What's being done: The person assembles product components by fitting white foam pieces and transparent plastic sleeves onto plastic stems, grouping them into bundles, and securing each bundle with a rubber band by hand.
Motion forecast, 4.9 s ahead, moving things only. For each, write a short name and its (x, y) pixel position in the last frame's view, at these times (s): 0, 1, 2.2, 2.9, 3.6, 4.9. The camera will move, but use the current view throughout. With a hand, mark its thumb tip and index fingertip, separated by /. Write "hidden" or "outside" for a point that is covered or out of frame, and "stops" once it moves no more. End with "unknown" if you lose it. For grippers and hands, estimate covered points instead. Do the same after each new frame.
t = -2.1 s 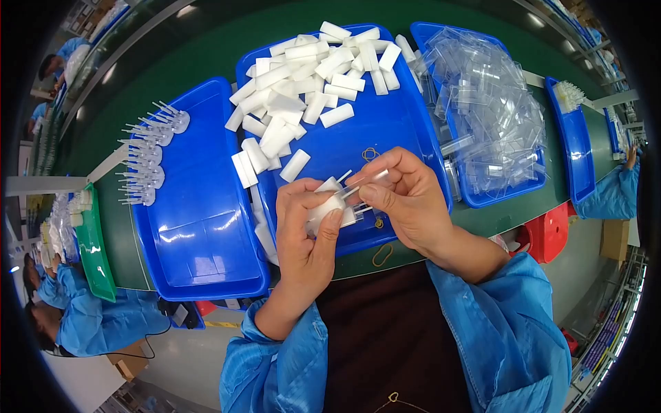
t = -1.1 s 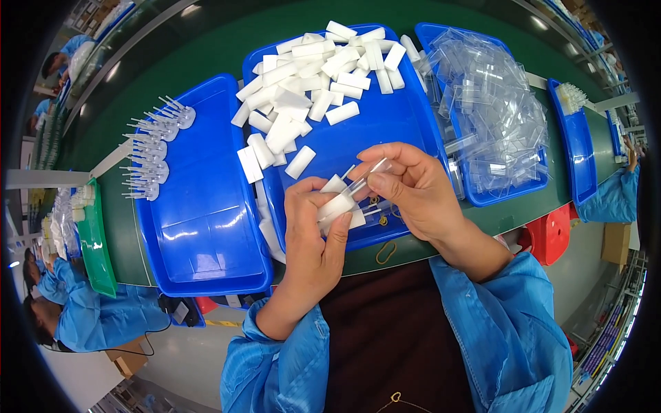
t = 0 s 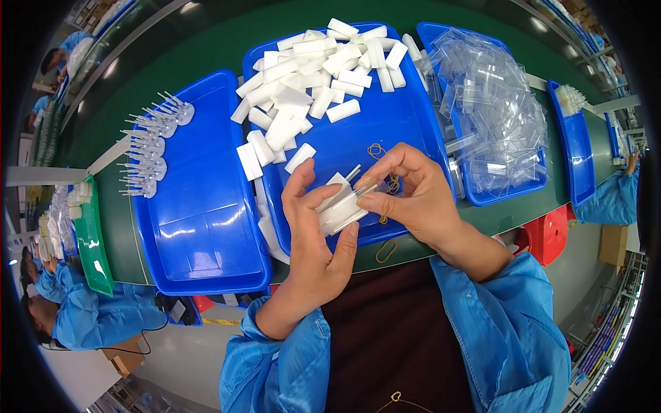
white foam and plastic stem assembly: (340, 208) (349, 207) (360, 212) (374, 236) (380, 259) (369, 208)
left hand: (353, 221)/(335, 187) (355, 226)/(341, 195) (354, 218)/(357, 200) (371, 230)/(379, 215) (377, 253)/(390, 238) (385, 240)/(386, 215)
right hand: (360, 202)/(370, 178) (362, 228)/(356, 190) (390, 204)/(391, 191) (409, 220)/(402, 217) (416, 244)/(404, 242) (386, 213)/(384, 189)

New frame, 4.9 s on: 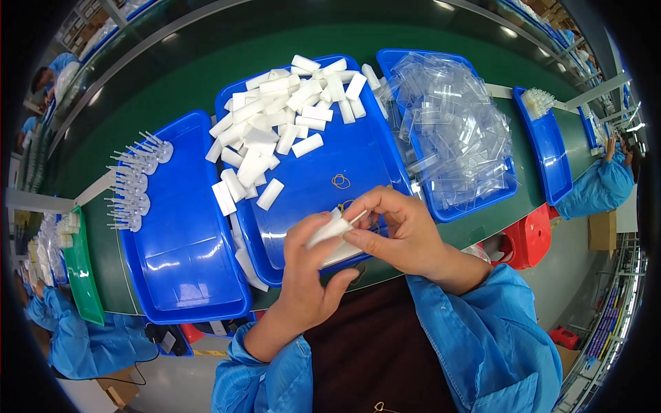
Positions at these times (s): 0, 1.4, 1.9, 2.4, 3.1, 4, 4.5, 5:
white foam and plastic stem assembly: (332, 236) (316, 243) (320, 246) (335, 251) (318, 242) (309, 234) stops
clear plastic sleeve: hidden hidden hidden (449, 197) (382, 199) (347, 206) stops
left hand: (351, 265)/(346, 242) (326, 248)/(318, 226) (332, 253)/(327, 234) (345, 258)/(344, 240) (332, 248)/(325, 229) (325, 240)/(314, 223) (330, 242)/(317, 226) (328, 235)/(319, 223)
right hand: (349, 240)/(345, 217) (410, 162)/(405, 159) (455, 200)/(449, 174) (455, 219)/(446, 208) (361, 203)/(359, 168) (347, 207)/(335, 181) (349, 214)/(339, 186) (348, 210)/(342, 190)

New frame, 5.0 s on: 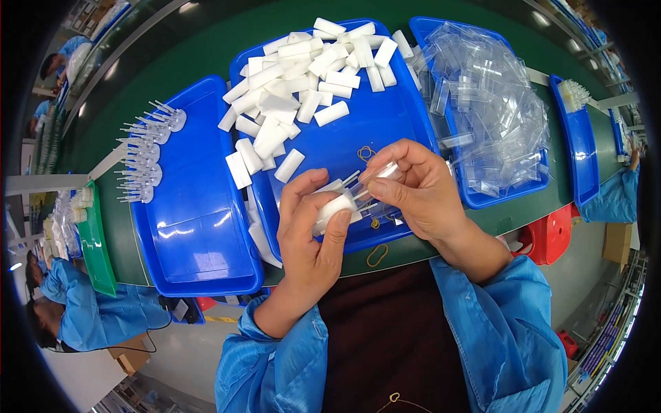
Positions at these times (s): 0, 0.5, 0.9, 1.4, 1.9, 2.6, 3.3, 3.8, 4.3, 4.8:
white foam and plastic stem assembly: (335, 208) (333, 208) (333, 207) (338, 207) (343, 208) (349, 218) (357, 216) (352, 214) (356, 217) (353, 225)
clear plastic sleeve: (375, 182) (373, 183) (369, 181) (372, 184) (364, 200) (358, 227) hidden hidden hidden hidden
left hand: (351, 211)/(342, 197) (345, 206)/(340, 199) (342, 205)/(338, 196) (352, 216)/(339, 199) (353, 223)/(343, 190) (352, 238)/(325, 192) (355, 235)/(353, 203) (351, 230)/(342, 209) (349, 225)/(354, 205) (350, 235)/(356, 223)
right hand: (375, 186)/(370, 163) (376, 186)/(368, 164) (372, 184)/(365, 163) (376, 187)/(371, 169) (372, 203)/(372, 182) (362, 240)/(364, 218) (371, 260)/(374, 240) (385, 228)/(391, 199) (371, 227)/(372, 206) (367, 241)/(372, 232)

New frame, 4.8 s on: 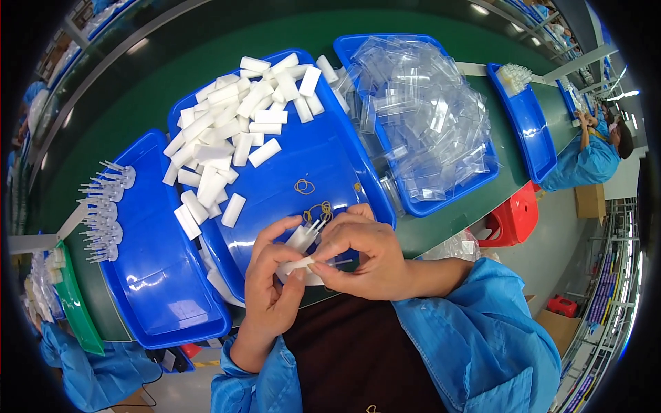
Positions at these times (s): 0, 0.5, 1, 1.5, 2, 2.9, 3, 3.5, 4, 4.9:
white foam and plastic stem assembly: (301, 258) (303, 261) (289, 253) (281, 244) (277, 241) (281, 243) (280, 243) (286, 240) stops
clear plastic sleeve: hidden hidden hidden hidden (372, 202) (314, 220) (313, 219) (317, 215) (313, 219) (316, 226)
left hand: (299, 267)/(302, 255) (323, 268)/(311, 254) (299, 260)/(289, 248) (292, 254)/(283, 235) (291, 253)/(283, 232) (294, 250)/(284, 232) (293, 250)/(285, 232) (296, 244)/(288, 231) (294, 247)/(287, 237) (292, 251)/(283, 237)
right hand: (317, 271)/(319, 261) (323, 268)/(323, 257) (382, 157)/(381, 153) (382, 148)/(378, 145) (352, 211)/(340, 191) (319, 219)/(304, 197) (320, 220)/(303, 201) (318, 221)/(309, 199) (316, 226)/(312, 204) (322, 228)/(312, 203)

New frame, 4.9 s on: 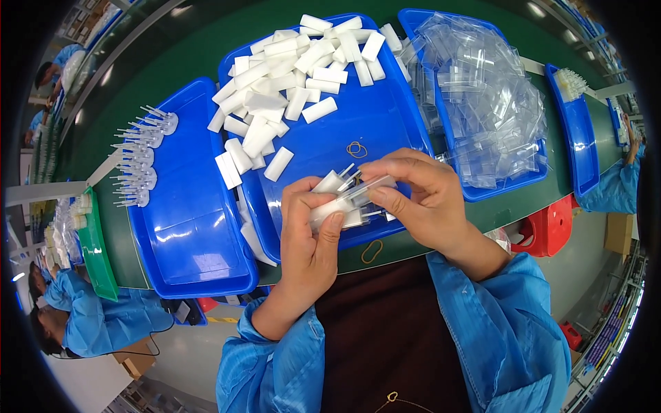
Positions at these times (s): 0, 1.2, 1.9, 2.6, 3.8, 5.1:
white foam and plastic stem assembly: (335, 204) (344, 222) (350, 225) (347, 208) (335, 204) (335, 206)
clear plastic sleeve: hidden hidden (448, 173) (444, 159) (376, 187) (365, 197)
left hand: (338, 213)/(330, 198) (348, 261)/(308, 189) (359, 236)/(352, 219) (357, 222)/(348, 195) (349, 215)/(342, 195) (349, 220)/(338, 199)
right hand: (374, 194)/(367, 166) (366, 257)/(367, 238) (451, 195)/(448, 170) (432, 177)/(420, 168) (377, 194)/(370, 171) (371, 202)/(373, 180)

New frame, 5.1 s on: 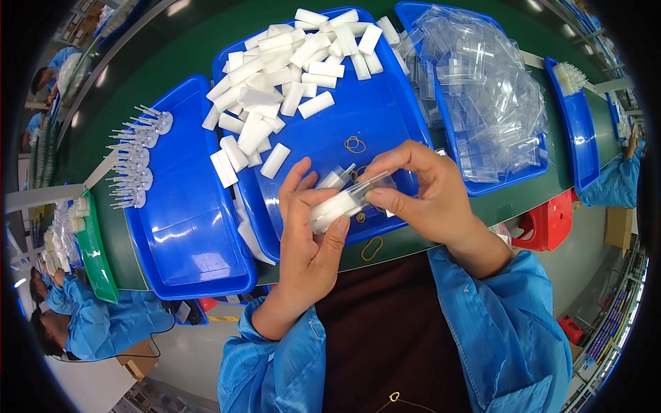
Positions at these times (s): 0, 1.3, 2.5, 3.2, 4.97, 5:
white foam and plastic stem assembly: (334, 202) (348, 217) (297, 232) (293, 229) (278, 307) (278, 311)
yellow rubber band: hidden hidden (359, 179) (367, 191) (357, 324) (363, 325)
left hand: (348, 217)/(336, 195) (355, 237)/(352, 204) (323, 251)/(294, 185) (335, 237)/(318, 217) (303, 352)/(303, 318) (300, 359)/(302, 329)
right hand: (371, 198)/(372, 176) (371, 251)/(368, 238) (379, 186)/(372, 175) (371, 189)/(376, 176) (441, 274)/(427, 295) (453, 287)/(438, 305)

